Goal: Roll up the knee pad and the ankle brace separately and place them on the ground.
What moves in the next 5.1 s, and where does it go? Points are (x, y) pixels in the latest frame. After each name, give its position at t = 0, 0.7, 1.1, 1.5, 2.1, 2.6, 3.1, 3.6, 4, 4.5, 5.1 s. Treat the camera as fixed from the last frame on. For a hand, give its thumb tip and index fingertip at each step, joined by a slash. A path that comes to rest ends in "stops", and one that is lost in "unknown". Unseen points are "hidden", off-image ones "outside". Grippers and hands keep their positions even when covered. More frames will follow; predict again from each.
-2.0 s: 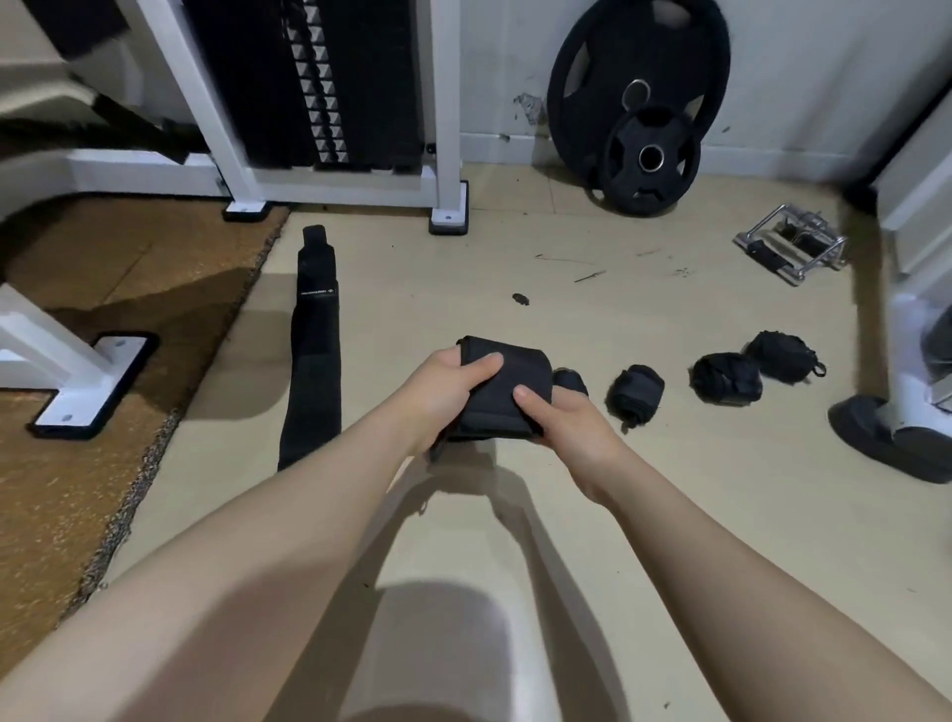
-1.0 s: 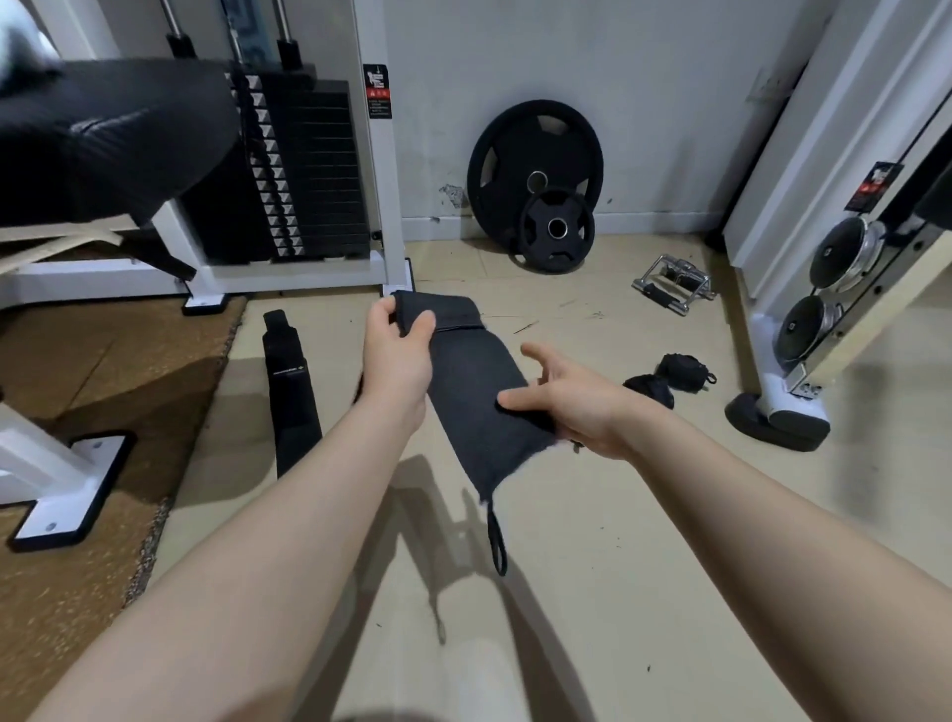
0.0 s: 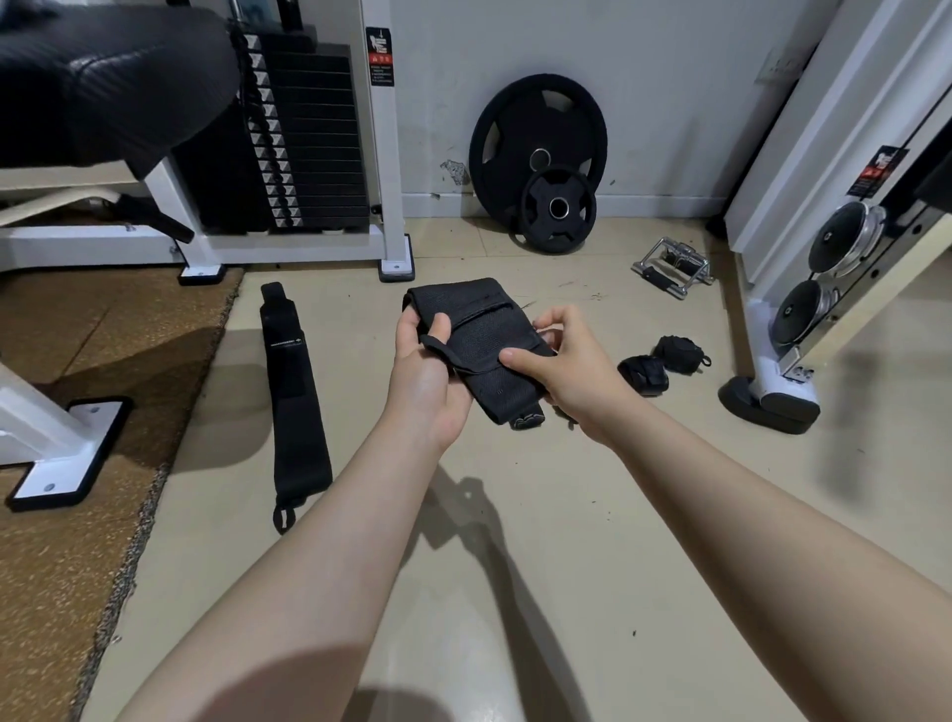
black wrap with yellow lettering: (476, 345) (454, 346) (459, 341) (467, 325) (458, 327) (465, 335) (485, 325) (483, 336) (460, 388) (447, 374) (494, 366)
left hand: (445, 320)/(442, 297) (423, 319)/(421, 300) (429, 320)/(427, 295) (447, 306)/(450, 280) (439, 309)/(441, 284) (460, 316)/(465, 288) (478, 327)/(493, 310) (459, 292)/(488, 308) (451, 371)/(460, 365) (421, 345)/(468, 351) (491, 363)/(507, 342)
right hand: (505, 350)/(532, 329) (485, 392)/(477, 365) (486, 391)/(482, 380) (473, 334)/(493, 318) (463, 351)/(458, 345) (472, 327)/(481, 331) (501, 321)/(498, 305) (483, 303)/(489, 306) (484, 366)/(472, 361) (459, 371)/(478, 349) (518, 389)/(517, 357)

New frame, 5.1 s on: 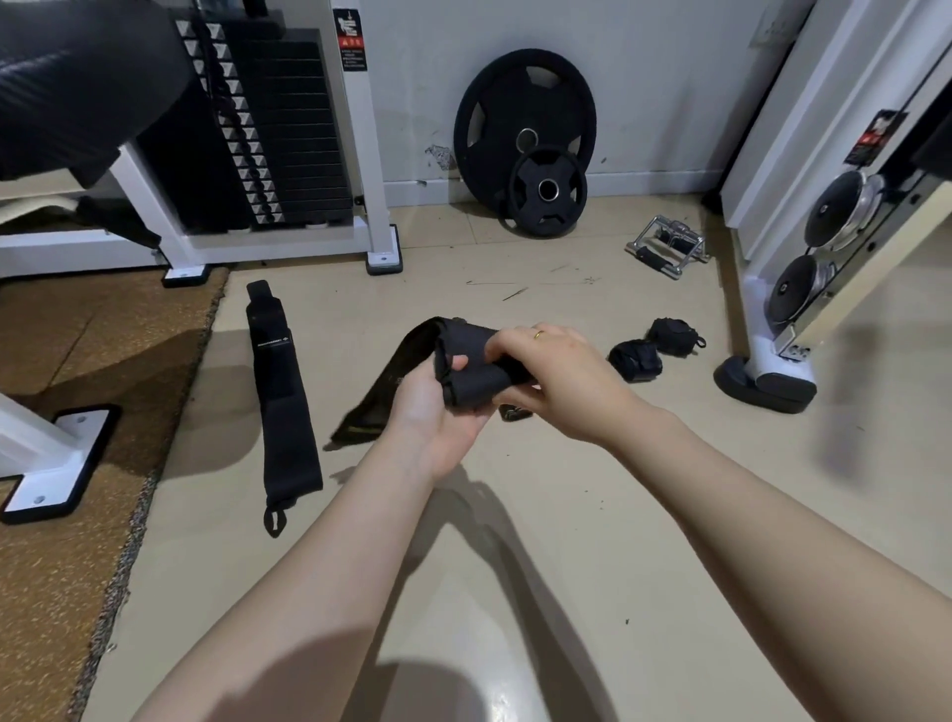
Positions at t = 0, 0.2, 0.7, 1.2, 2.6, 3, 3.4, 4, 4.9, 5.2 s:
black wrap with yellow lettering: (467, 366) (519, 357) (635, 340) (608, 351) (586, 352) (581, 340) (564, 342) (571, 366) (628, 365) (604, 358)
left hand: (464, 363)/(481, 339) (510, 355)/(525, 331) (614, 290)/(634, 312) (595, 337)/(611, 330) (569, 343)/(585, 325) (561, 311)/(579, 313) (541, 318)/(568, 321) (558, 347)/(574, 348) (621, 359)/(622, 332) (586, 345)/(601, 357)
right hand: (492, 389)/(490, 356) (542, 374)/(530, 350) (644, 318)/(654, 321) (637, 355)/(617, 331) (594, 368)/(598, 334) (589, 304)/(601, 298) (580, 361)/(560, 316) (582, 396)/(570, 358) (631, 314)/(603, 315) (604, 312)/(588, 322)

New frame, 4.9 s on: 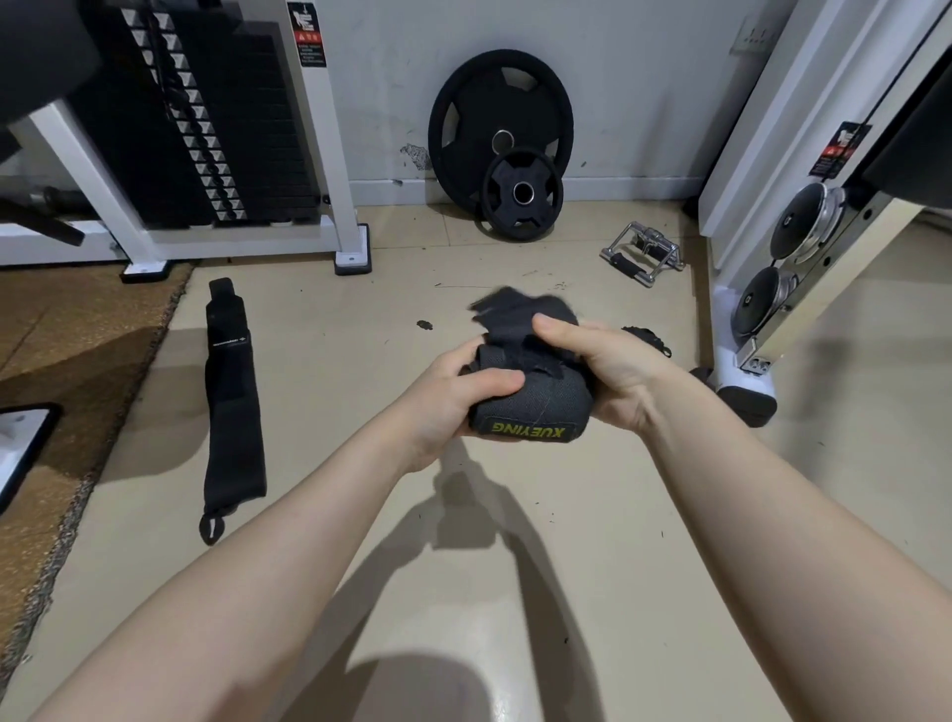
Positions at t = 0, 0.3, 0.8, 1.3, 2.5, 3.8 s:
black wrap with yellow lettering: (530, 384) (514, 375) (508, 344) (506, 381) (482, 301) (390, 381)
left hand: (520, 378)/(530, 348) (497, 360)/(514, 373) (461, 317)/(494, 353) (512, 369)/(500, 338) (484, 300)/(465, 267) (382, 387)/(358, 372)
right hand: (530, 332)/(508, 330) (512, 327)/(498, 336) (504, 328)/(497, 311) (542, 289)/(537, 288) (482, 295)/(483, 282) (391, 382)/(407, 370)

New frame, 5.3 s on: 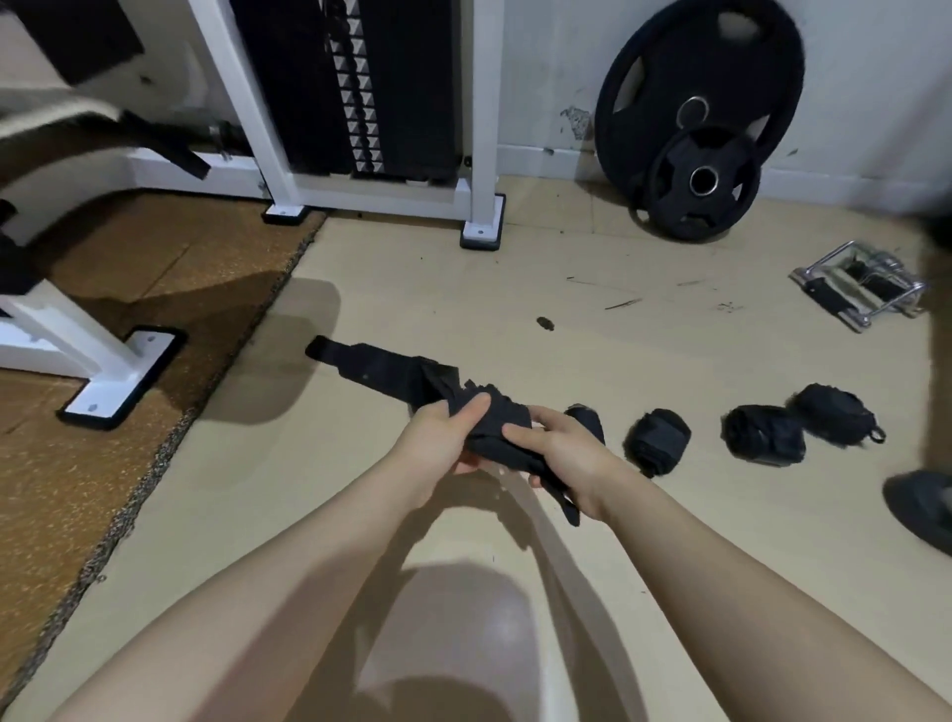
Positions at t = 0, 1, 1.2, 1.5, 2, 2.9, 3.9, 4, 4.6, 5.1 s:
black wrap with thumb loop: (479, 417) (445, 536) (413, 567) (366, 634) (387, 618) (433, 583) (443, 555) (440, 574) (388, 591) (378, 597)
left hand: (483, 395)/(491, 408) (456, 478)/(450, 462) (428, 492)/(422, 482) (415, 591)/(421, 581) (359, 546)/(379, 566) (417, 476)/(432, 481) (436, 503)/(494, 556) (453, 554)/(486, 575) (432, 585)/(446, 576) (407, 553)/(448, 557)
right hand: (503, 426)/(493, 422) (526, 514)/(512, 527) (494, 523)/(469, 512) (438, 599)/(427, 639) (449, 595)/(420, 525) (485, 574)/(491, 618) (480, 551)/(479, 553) (472, 561)/(479, 535) (448, 648)/(441, 596) (450, 575)/(476, 547)

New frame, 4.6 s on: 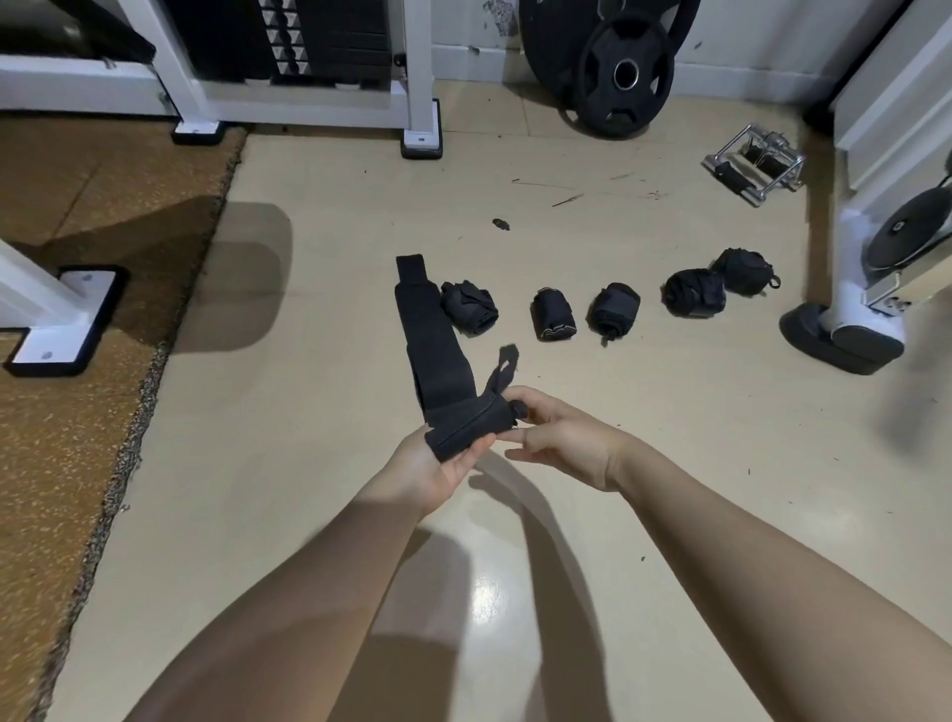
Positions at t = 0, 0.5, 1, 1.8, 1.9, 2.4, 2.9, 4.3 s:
black wrap with thumb loop: (458, 402) (456, 401) (449, 386) (470, 394) (471, 391) (443, 387) (455, 377) (464, 315)
left hand: (469, 423)/(478, 416) (452, 392)/(483, 393) (453, 394)/(458, 377) (436, 390)/(466, 361) (432, 355)/(472, 355) (438, 408)/(442, 366) (439, 362)/(473, 349) (432, 262)/(485, 276)
right hand: (503, 448)/(487, 418) (491, 401)/(510, 374) (476, 413)/(483, 380) (484, 395)/(520, 390) (477, 388)/(517, 378) (461, 412)/(458, 380) (454, 362)/(450, 337) (477, 291)/(471, 280)

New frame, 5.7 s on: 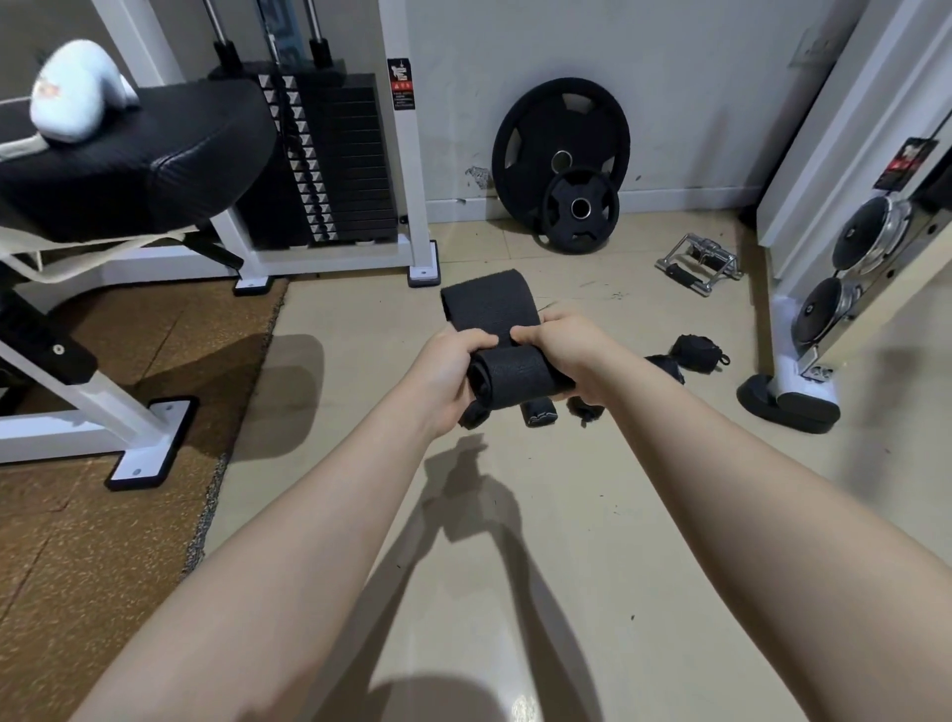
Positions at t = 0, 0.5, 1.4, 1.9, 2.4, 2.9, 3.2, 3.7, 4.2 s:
black wrap with thumb loop: (503, 345) (488, 336) (491, 354) (491, 342) (505, 325) (486, 325) (493, 333) (483, 357) (497, 341)
left hand: (496, 337)/(498, 321) (489, 337)/(488, 324) (468, 324)/(485, 334) (464, 339)/(482, 311) (509, 341)/(510, 298) (488, 308)/(480, 283) (486, 316)/(489, 302) (477, 344)/(482, 343) (513, 355)/(496, 305)
right hand: (507, 335)/(512, 341) (496, 337)/(486, 337) (483, 325)/(486, 340) (519, 347)/(519, 346) (539, 325)/(532, 332) (489, 310)/(477, 289) (489, 314)/(479, 286) (474, 375)/(474, 314) (486, 324)/(483, 299)

